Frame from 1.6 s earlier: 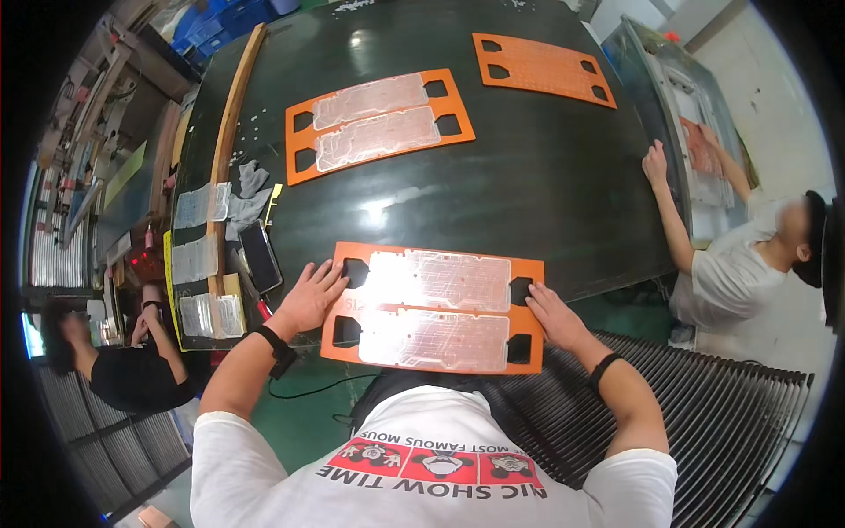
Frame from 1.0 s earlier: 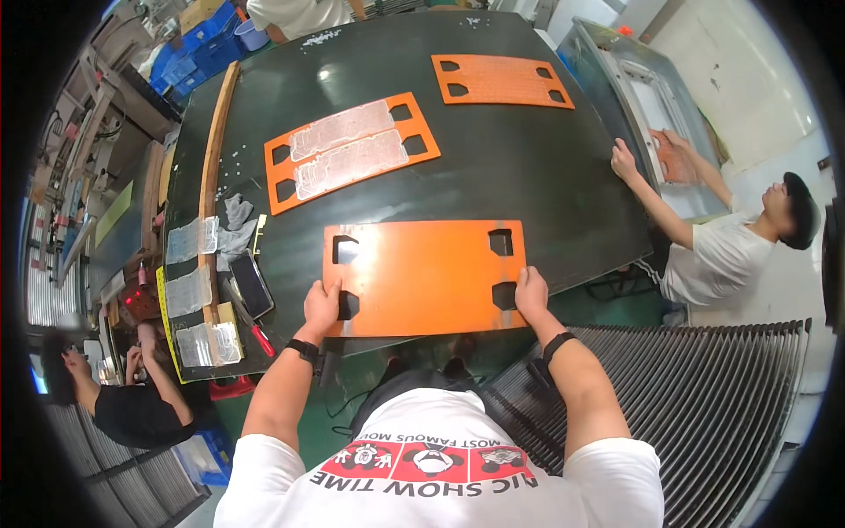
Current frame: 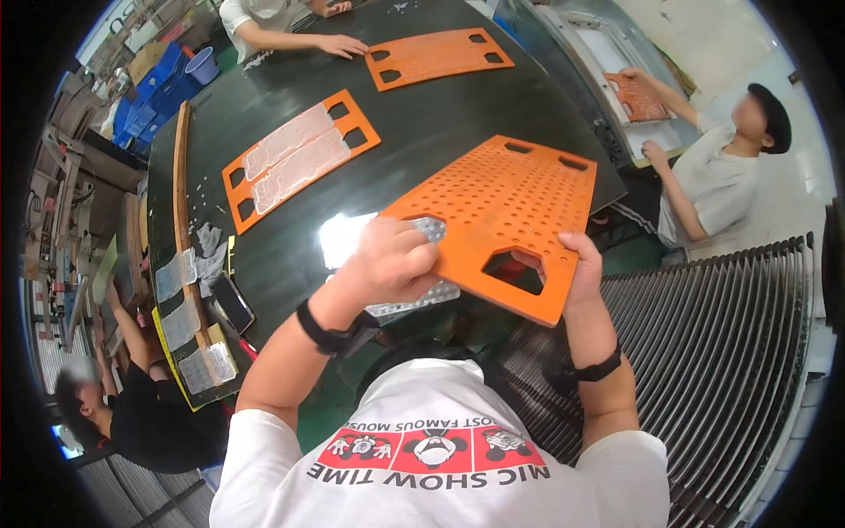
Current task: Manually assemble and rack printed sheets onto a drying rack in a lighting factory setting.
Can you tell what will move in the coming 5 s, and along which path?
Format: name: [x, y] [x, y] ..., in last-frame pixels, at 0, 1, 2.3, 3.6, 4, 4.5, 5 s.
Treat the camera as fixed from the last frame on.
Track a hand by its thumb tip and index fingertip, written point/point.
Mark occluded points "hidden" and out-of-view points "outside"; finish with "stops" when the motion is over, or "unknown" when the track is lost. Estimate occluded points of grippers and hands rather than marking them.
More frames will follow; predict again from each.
orange perforated board: [495, 218] [558, 197] [558, 197] [558, 197] hidden hidden hidden
clear printed sheet: [412, 298] [412, 298] [467, 278] [803, 399] hidden hidden hidden
left hand: [430, 266]/[436, 254] [357, 384]/[353, 381] [325, 339]/[326, 338] [373, 305]/[366, 306] [349, 320]/[340, 322] [332, 359]/[328, 362] [345, 371]/[341, 374]
right hand: [567, 230]/[534, 211] [489, 282]/[477, 296] [519, 251]/[522, 254] [782, 435]/[781, 431] [816, 189]/[806, 194] [468, 235]/[453, 218] [472, 236]/[456, 217]

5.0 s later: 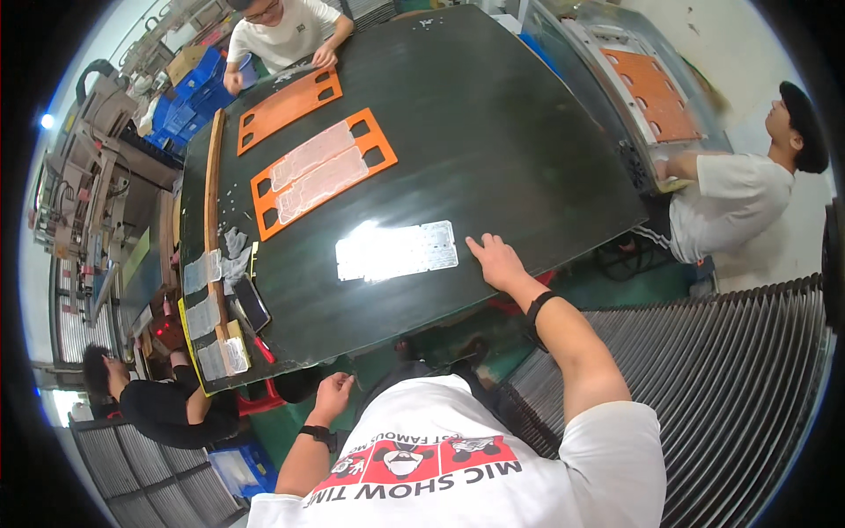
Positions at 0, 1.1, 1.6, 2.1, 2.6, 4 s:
clear printed sheet: [396, 251] [481, 269] [532, 293] hidden hidden hidden
left hand: [351, 378]/[348, 380] [345, 368]/[342, 368] [352, 326]/[348, 327] [364, 330]/[364, 324] [372, 330]/[376, 320] [329, 412]/[328, 414]
right hand: [485, 258]/[470, 239] [533, 272]/[524, 275] [567, 262]/[567, 265] unknown

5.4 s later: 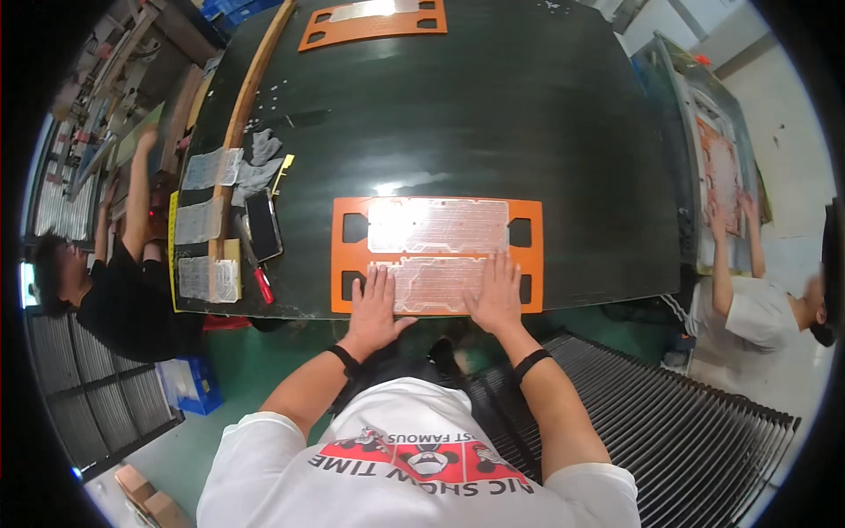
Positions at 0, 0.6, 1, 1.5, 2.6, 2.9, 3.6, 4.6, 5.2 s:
orange perforated board: [437, 255] [433, 255] [433, 255] [433, 255] [433, 288] [431, 296] [439, 255] [589, 280] [625, 269]
clear printed sheet: [437, 226] [431, 224] [431, 224] [431, 224] [440, 260] [438, 268] hidden [431, 282] [431, 282]
clear printed sheet: [437, 284] [435, 285] [435, 285] [435, 285] [429, 320] [428, 326] hidden [457, 235] [457, 235]
left hand: [411, 319]/[389, 276] [413, 305]/[389, 262] [412, 263]/[385, 224] [479, 254]/[460, 212] [338, 281]/[351, 257] [327, 280]/[342, 257] [353, 233]/[336, 240] [539, 300]/[560, 291] [362, 344]/[358, 322]
right hand: [465, 290]/[491, 255] [476, 290]/[499, 255] [416, 253]/[430, 217] [472, 237]/[500, 205] [534, 321]/[527, 298] [539, 319]/[537, 294] [543, 269]/[540, 279] [598, 328]/[584, 311] [555, 319]/[537, 326]

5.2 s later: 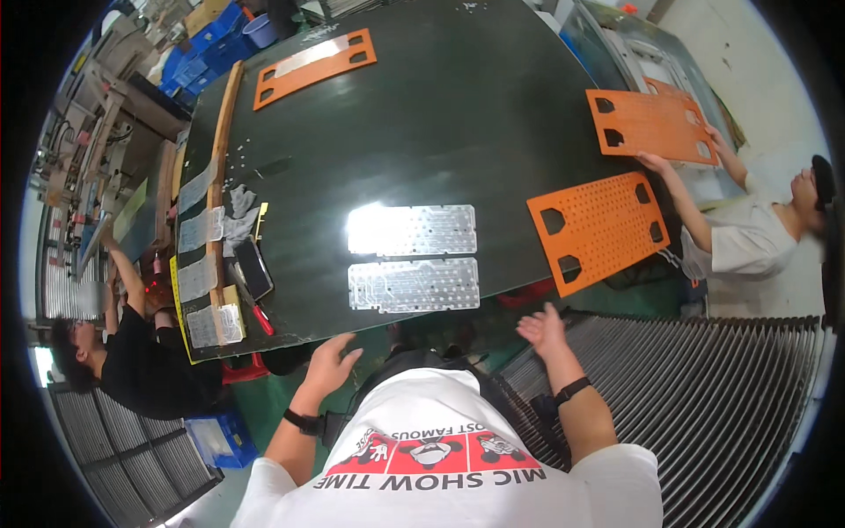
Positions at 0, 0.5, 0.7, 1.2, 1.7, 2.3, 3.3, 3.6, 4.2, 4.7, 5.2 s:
clear printed sheet: [413, 285] [417, 287] [413, 286] [417, 287] [421, 289] [497, 333] hidden hidden hidden hidden hidden
left hand: [360, 356]/[354, 337] [354, 380]/[347, 366] [352, 384]/[345, 373] [348, 393]/[341, 383] [340, 377]/[337, 367] [350, 341]/[356, 331] [407, 395]/[416, 386] [407, 410]/[416, 400] [402, 403]/[413, 395] [387, 377]/[396, 368] [358, 338]/[362, 329]
right hand: [547, 300]/[533, 312] [487, 277]/[483, 283] [477, 271]/[473, 278] [478, 274]/[474, 280] [490, 285]/[488, 289] [546, 326]/[549, 316] unknown

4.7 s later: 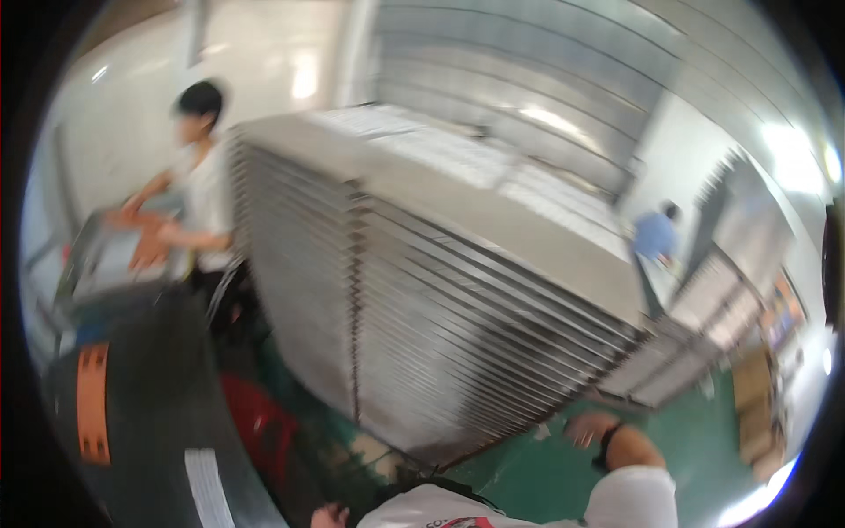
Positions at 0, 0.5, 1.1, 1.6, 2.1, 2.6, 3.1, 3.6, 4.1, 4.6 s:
clear printed sheet: [209, 488] [209, 488] [209, 488] [221, 439] [229, 450] [205, 395] [224, 136] [302, 121] [313, 123] hidden
left hand: [348, 510]/[342, 504] outside outside outside outside outside outside outside outside outside
right hand: [565, 433]/[568, 435] [313, 429]/[299, 424] [221, 435]/[210, 444] [254, 393]/[242, 394] [239, 405]/[244, 412] [207, 353]/[211, 354] [276, 107]/[277, 108] [355, 118]/[350, 118] [215, 160]/[222, 152] [258, 440]/[251, 434]

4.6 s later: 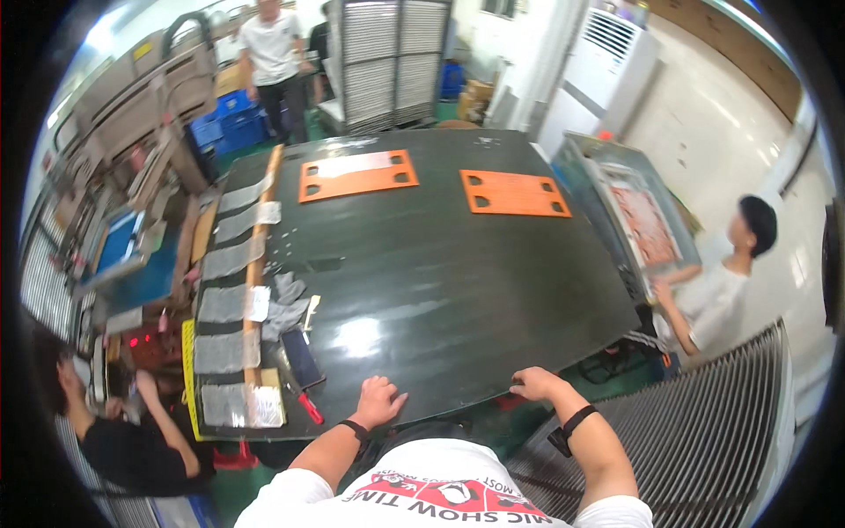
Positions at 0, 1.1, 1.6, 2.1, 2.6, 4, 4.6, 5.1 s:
orange perforated board: [358, 174] [358, 174] [358, 174] [358, 174] [358, 174] [358, 174] [409, 308] [439, 354]
clear printed sheet: [353, 164] [353, 164] [353, 164] [353, 164] [353, 164] [353, 164] [406, 285] [433, 332]
clear printed sheet: [243, 195] [243, 195] [243, 195] [243, 195] [243, 195] [243, 195] [422, 321] [448, 371]
left hand: [403, 396]/[391, 398] [392, 401]/[371, 400] [394, 404]/[372, 399] [395, 409]/[375, 403] [393, 417]/[375, 405] [394, 410]/[373, 403] [421, 362]/[399, 338] [431, 418]/[410, 389]
right hand: [513, 390]/[515, 380] [506, 362]/[520, 352] [504, 361]/[518, 348] [504, 370]/[518, 353] [505, 370]/[519, 352] [506, 367]/[520, 351] [489, 304]/[497, 290] [496, 359]/[499, 338]

